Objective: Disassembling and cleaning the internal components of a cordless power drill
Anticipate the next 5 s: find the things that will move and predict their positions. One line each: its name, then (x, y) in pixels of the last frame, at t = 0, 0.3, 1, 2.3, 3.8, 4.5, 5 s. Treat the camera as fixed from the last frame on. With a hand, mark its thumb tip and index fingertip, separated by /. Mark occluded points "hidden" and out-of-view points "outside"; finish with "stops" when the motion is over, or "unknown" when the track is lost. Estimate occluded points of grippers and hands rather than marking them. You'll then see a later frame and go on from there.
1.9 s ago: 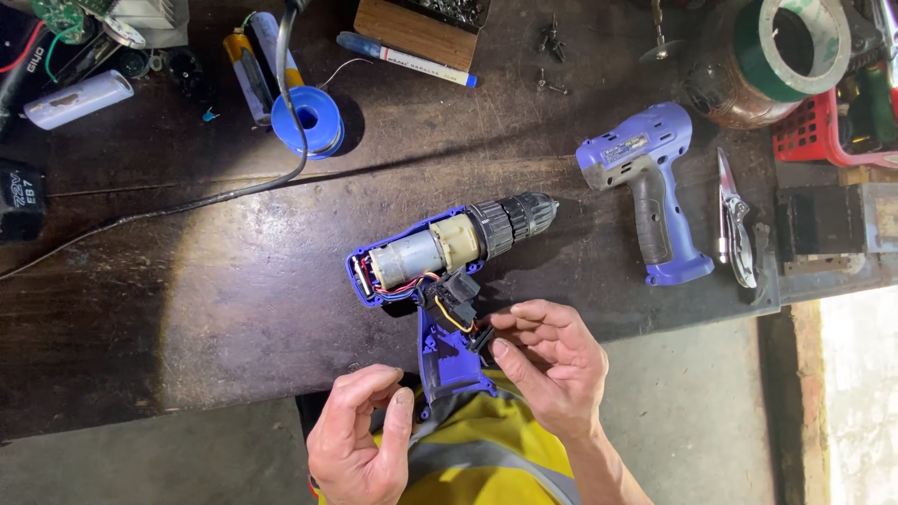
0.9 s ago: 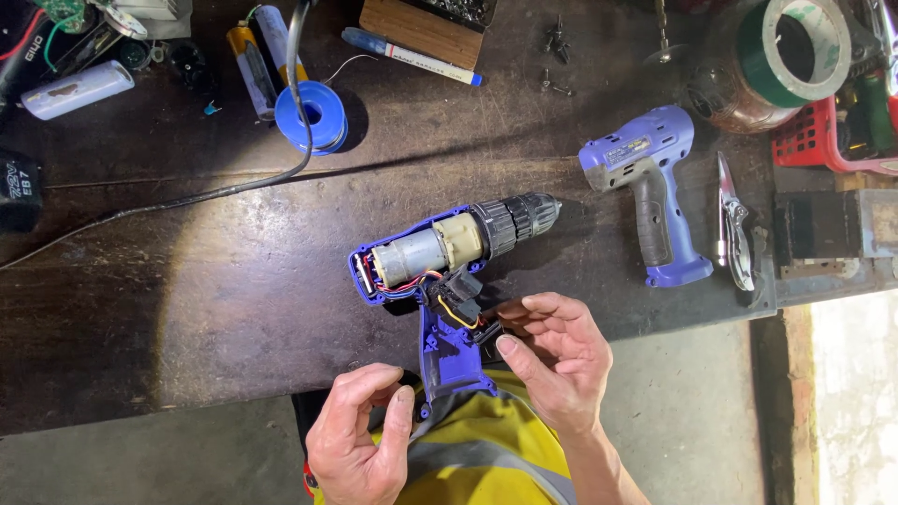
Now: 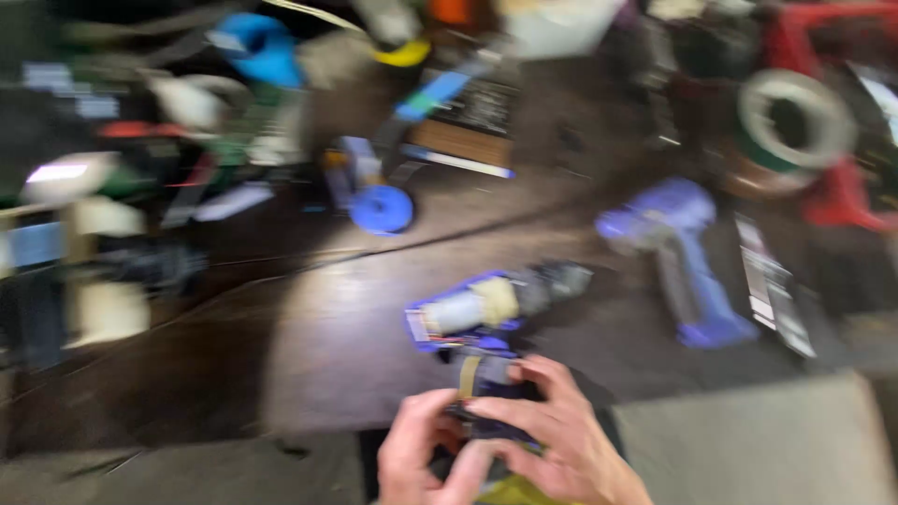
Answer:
opened purple drill body with motor and chuck: (481, 311) (481, 311) (481, 311) (481, 311) (481, 311) (494, 300) (492, 291)
black trigger switch with yellow wire: (480, 376) (477, 375) (485, 369) (486, 369) (486, 369) (446, 347) (425, 336)
black battery pack with charging plug: (152, 267) (152, 267) (172, 266) (222, 438) (151, 254) stops
left hand: (485, 441)/(469, 396) (423, 397)/(431, 391) (212, 278)/(138, 290) (236, 401)/(175, 457) (205, 258)/(164, 269) (447, 393)/(425, 364) (429, 397)/(424, 370)
right hand: (497, 448)/(479, 404) (490, 431)/(490, 393) (520, 420)/(511, 389) (552, 385)/(552, 359) (518, 394)/(525, 353) (459, 350)/(460, 309) (422, 333)/(426, 305)

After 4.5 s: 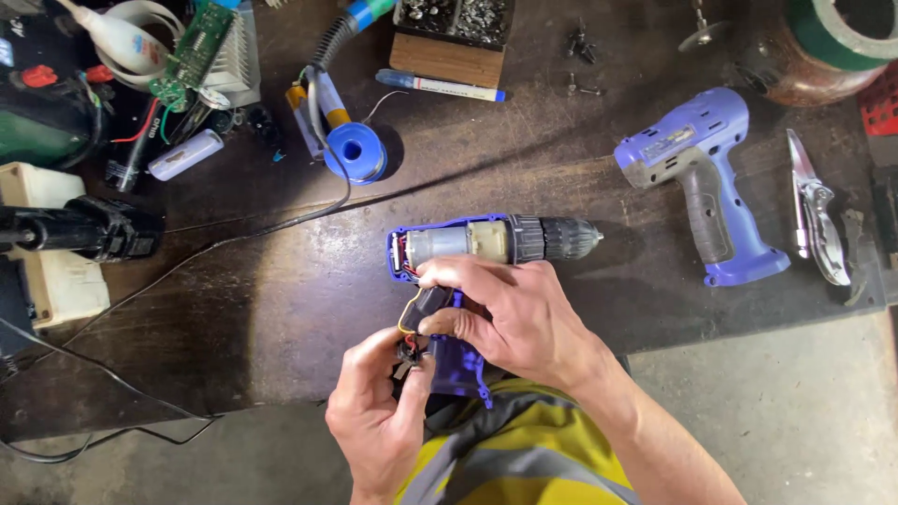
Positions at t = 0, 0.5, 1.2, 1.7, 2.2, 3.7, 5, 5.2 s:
black trigger switch with yellow wire: (425, 309) (402, 298) (449, 316) (464, 314) (469, 309) (465, 312) stops
left hand: (424, 360)/(399, 331) (405, 368)/(399, 337) (465, 379)/(425, 354) (469, 374)/(465, 368) (494, 365)/(484, 360) (493, 372)/(465, 364) (508, 380)/(440, 347) (479, 356)/(453, 348)
right hand: (424, 321)/(425, 274) (383, 304)/(389, 270) (471, 329)/(450, 288) (507, 319)/(508, 285) (522, 306)/(518, 273) (522, 308)/(518, 275) (508, 308)/(505, 280) (506, 307)/(503, 281)

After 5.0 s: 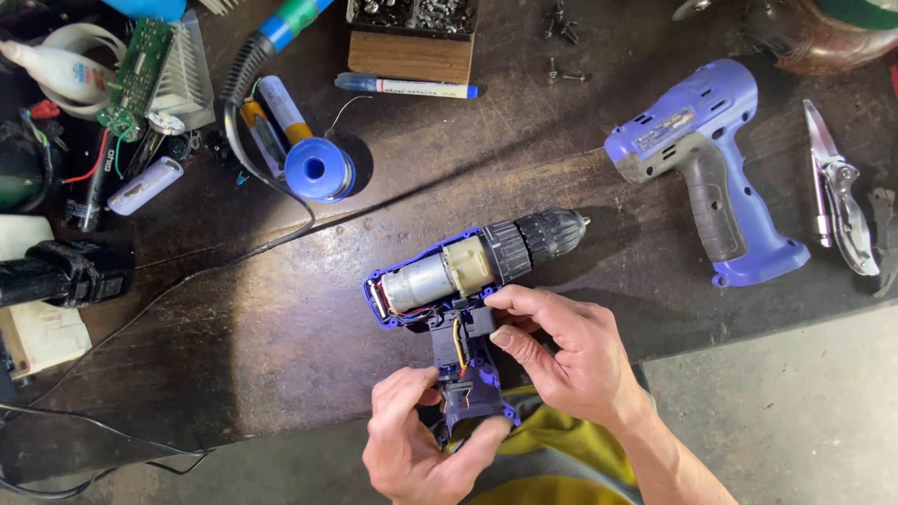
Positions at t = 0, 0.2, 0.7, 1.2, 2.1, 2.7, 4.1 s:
opened purple drill body with motor and chuck: (459, 278) (457, 277) (462, 280) (466, 277) (460, 280) (443, 291) (449, 287)
black trigger switch with yellow wire: (457, 337) (457, 337) (448, 351) (413, 365) (417, 364) (443, 354) (444, 360)
left hand: (503, 409)/(426, 380) (469, 386)/(440, 381) (438, 406)/(424, 377) (394, 417)/(416, 377) (395, 420)/(411, 375) (418, 404)/(419, 410) (428, 421)/(426, 416)
right hand: (498, 334)/(493, 302) (496, 332)/(492, 302) (485, 364)/(486, 320) (472, 370)/(471, 316) (469, 373)/(463, 320) (457, 403)/(434, 379) (471, 379)/(476, 320)

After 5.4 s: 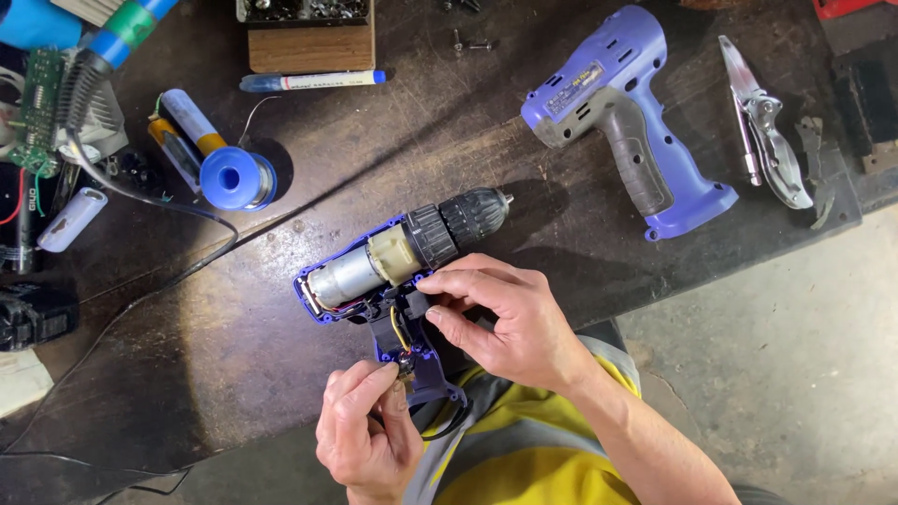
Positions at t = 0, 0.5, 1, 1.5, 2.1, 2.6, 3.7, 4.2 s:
opened purple drill body with motor and chuck: (387, 269) (390, 268) (390, 271) (385, 267) (380, 270) (379, 271) (398, 279) (378, 285)
black trigger switch with yellow wire: (397, 321) (405, 319) (404, 319) (400, 315) (392, 320) (388, 323) (431, 324) (429, 344)
left hand: (396, 383)/(389, 372) (403, 375)/(402, 373) (391, 393)/(360, 368) (375, 368)/(362, 326) (366, 363)/(354, 343) (356, 370)/(352, 366) (337, 379)/(302, 365) (347, 361)/(300, 320)
right hand: (428, 312)/(421, 287) (440, 306)/(429, 284) (437, 311)/(429, 284) (432, 315)/(427, 283) (428, 316)/(428, 286) (429, 305)/(433, 286) (448, 293)/(448, 283) (457, 323)/(455, 314)

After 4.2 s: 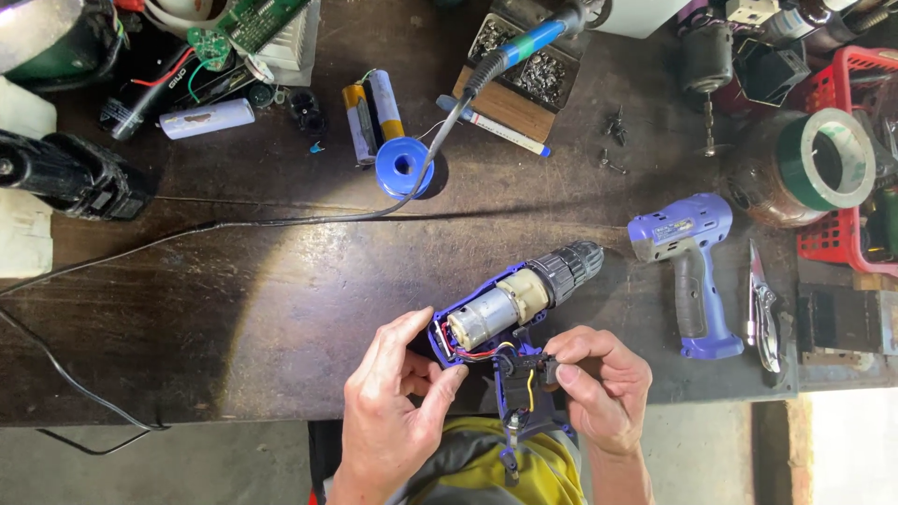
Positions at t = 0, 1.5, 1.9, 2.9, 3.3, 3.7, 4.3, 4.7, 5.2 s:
black trigger switch with yellow wire: (526, 379) (519, 358) hidden hidden hidden hidden hidden hidden hidden
left hand: (459, 368)/(431, 314) (445, 369)/(416, 322) (435, 369)/(406, 323) (440, 373)/(423, 321) (443, 373)/(424, 321) (457, 375)/(430, 314) (459, 357)/(444, 299) (470, 361)/(437, 320) (464, 362)/(438, 323)
right hand: (563, 368)/(562, 360) (476, 377)/(475, 361) (457, 369)/(453, 361) (475, 366)/(485, 358) stops

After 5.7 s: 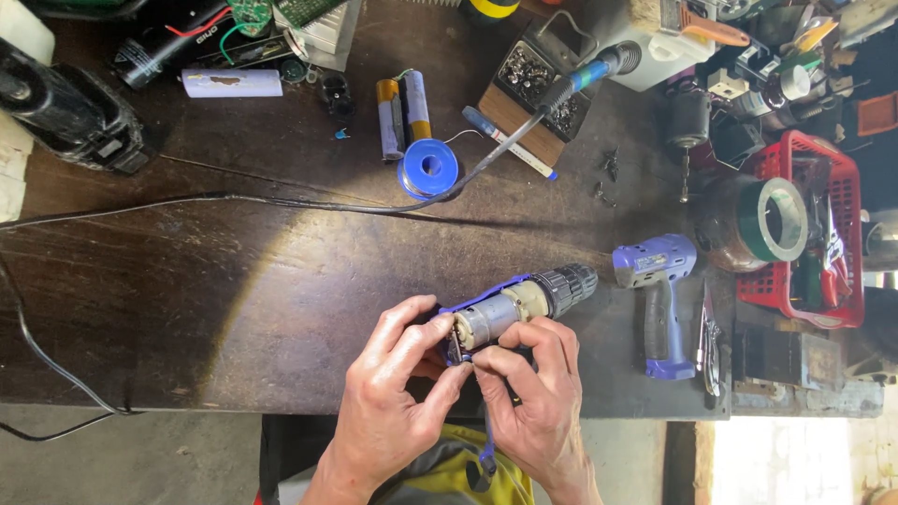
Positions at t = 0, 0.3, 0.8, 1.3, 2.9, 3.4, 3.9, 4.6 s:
left hand: (462, 364)/(452, 322) (459, 372)/(463, 320) (451, 351)/(459, 318) (453, 349)/(461, 325) (452, 347)/(449, 327) (477, 364)/(475, 357) (444, 347)/(435, 326) (478, 343)/(454, 282)

